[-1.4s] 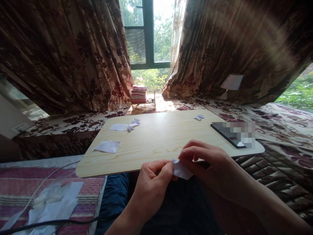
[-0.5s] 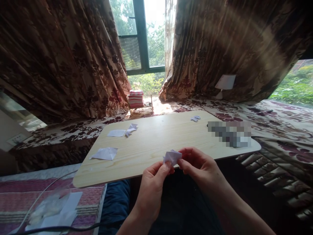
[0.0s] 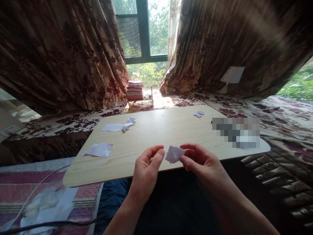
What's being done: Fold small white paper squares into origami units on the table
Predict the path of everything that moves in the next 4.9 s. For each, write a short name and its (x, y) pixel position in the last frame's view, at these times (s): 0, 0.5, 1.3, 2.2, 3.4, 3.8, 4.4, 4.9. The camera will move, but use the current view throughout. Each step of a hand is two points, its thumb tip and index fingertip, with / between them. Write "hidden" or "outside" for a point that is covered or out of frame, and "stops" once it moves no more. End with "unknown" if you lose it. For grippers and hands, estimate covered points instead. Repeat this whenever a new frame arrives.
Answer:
folded white paper origami unit: (175, 154) (172, 142) (169, 144) (171, 138) (178, 161) (182, 163) (185, 176) (178, 161)
left hand: (165, 150)/(166, 147) (169, 143)/(170, 142) (165, 142)/(168, 144) (167, 138)/(168, 139) (181, 168)/(185, 168) (169, 164)/(177, 163) (176, 173)/(178, 166) (175, 159)/(178, 176)
right hand: (180, 156)/(179, 149) (176, 143)/(175, 139) (174, 143)/(171, 141) (175, 143)/(177, 139) (186, 169)/(183, 172) (200, 172)/(200, 164) (199, 177)/(197, 177) (183, 169)/(182, 178)

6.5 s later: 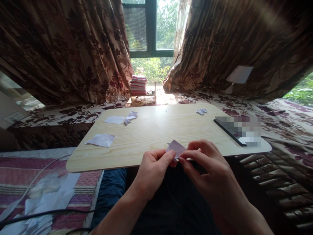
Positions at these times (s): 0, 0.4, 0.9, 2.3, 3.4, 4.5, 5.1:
folded white paper origami unit: (176, 149) (176, 150) (177, 150) (178, 151) (177, 154) (172, 167) (181, 160)
left hand: (176, 150)/(176, 166) (178, 151)/(178, 165) (178, 154)/(180, 166) (180, 156)/(179, 163) (181, 157)/(186, 158) (177, 167)/(175, 169) (183, 159)/(182, 157)
right hand: (184, 159)/(180, 160) (184, 157)/(181, 160) (182, 156)/(183, 156) (181, 155)/(178, 163) (186, 160)/(183, 166) (191, 180)/(188, 177) (192, 159)/(190, 165)

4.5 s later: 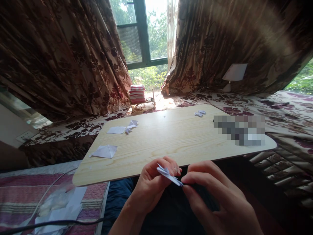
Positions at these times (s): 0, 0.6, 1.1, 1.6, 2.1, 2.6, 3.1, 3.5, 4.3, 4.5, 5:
folded white paper origami unit: (170, 175) (179, 167) (178, 171) (175, 172) (178, 170) (177, 166) (174, 164) (171, 163) (171, 159) stops
left hand: (174, 175)/(173, 177) (180, 166)/(180, 164) (175, 162)/(183, 172) (176, 159)/(180, 173) (177, 161)/(182, 170) (176, 158)/(183, 166) (163, 163)/(172, 155) (171, 157)/(175, 164) (169, 153)/(175, 161) (169, 154)/(173, 166) (171, 155)/(176, 167)
right hand: (189, 187)/(184, 184) (189, 165)/(188, 171) (189, 170)/(182, 169) (188, 174)/(176, 170) (185, 167)/(183, 169) (183, 162)/(183, 168) (176, 155)/(179, 163) (178, 153)/(178, 158) (178, 167)/(172, 165) stops

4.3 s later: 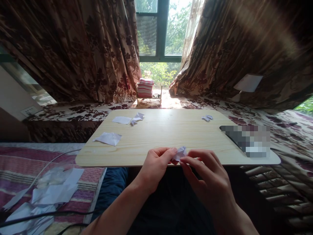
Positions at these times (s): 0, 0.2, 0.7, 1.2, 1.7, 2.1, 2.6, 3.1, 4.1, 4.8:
folded white paper origami unit: (180, 154) (180, 154) (182, 154) (182, 153) (183, 153) (186, 154) (189, 156) (185, 158) (184, 158) (183, 156)
left hand: (179, 149)/(184, 157) (179, 149)/(181, 161) (181, 151)/(184, 162) (184, 154)/(190, 162) (181, 154)/(187, 166) (183, 156)/(191, 153) (185, 154)/(190, 154) (182, 153)/(183, 159) (182, 154)/(184, 162) (185, 155)/(186, 160)
right hand: (185, 163)/(181, 160) (185, 162)/(182, 160) (184, 161)/(181, 159) (187, 159)/(184, 157) (187, 158)/(191, 142) (185, 159)/(186, 146) (184, 161)/(183, 143) (193, 156)/(191, 164) (189, 159)/(185, 163) (188, 158)/(182, 157)

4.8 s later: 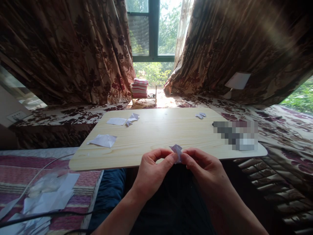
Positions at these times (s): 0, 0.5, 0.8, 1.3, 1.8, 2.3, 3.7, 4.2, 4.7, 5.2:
left hand: (177, 153)/(179, 158) (179, 155)/(180, 160) (179, 154)/(183, 158) (175, 152)/(176, 154) (179, 149)/(177, 156) (178, 150)/(177, 157) (179, 153)/(182, 156) (181, 153)/(184, 154) (176, 152)/(175, 152) (175, 149)/(175, 152)
right hand: (181, 156)/(176, 155) (180, 156)/(176, 157) (181, 155)/(178, 159) (179, 157)/(178, 162) (176, 159)/(174, 164) (177, 155)/(178, 166) (185, 150)/(182, 158) (181, 154)/(180, 159) (179, 152)/(179, 159) (182, 151)/(181, 159)

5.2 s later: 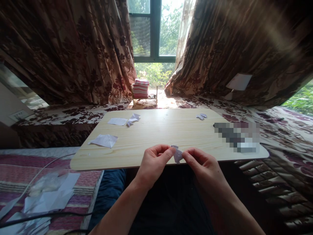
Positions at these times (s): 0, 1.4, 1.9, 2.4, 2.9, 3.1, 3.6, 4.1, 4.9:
folded white paper origami unit: (177, 154) (180, 181) (176, 170) (177, 164) (184, 179) (185, 181) (187, 179) (185, 172) (185, 150)
left hand: (176, 149)/(175, 153) (166, 176)/(180, 181) (174, 171)/(175, 171) (181, 167)/(178, 168) (170, 159)/(176, 159) (177, 166)/(186, 165) (173, 166)/(179, 167) (171, 168)/(173, 174) (178, 165)/(183, 162)
right hand: (183, 152)/(182, 160) (196, 176)/(191, 178) (201, 170)/(198, 167) (191, 168)/(188, 168) (191, 172)/(196, 184) (189, 170)/(193, 181) (189, 171)/(194, 183) (185, 167)/(190, 179) (190, 153)/(187, 158)

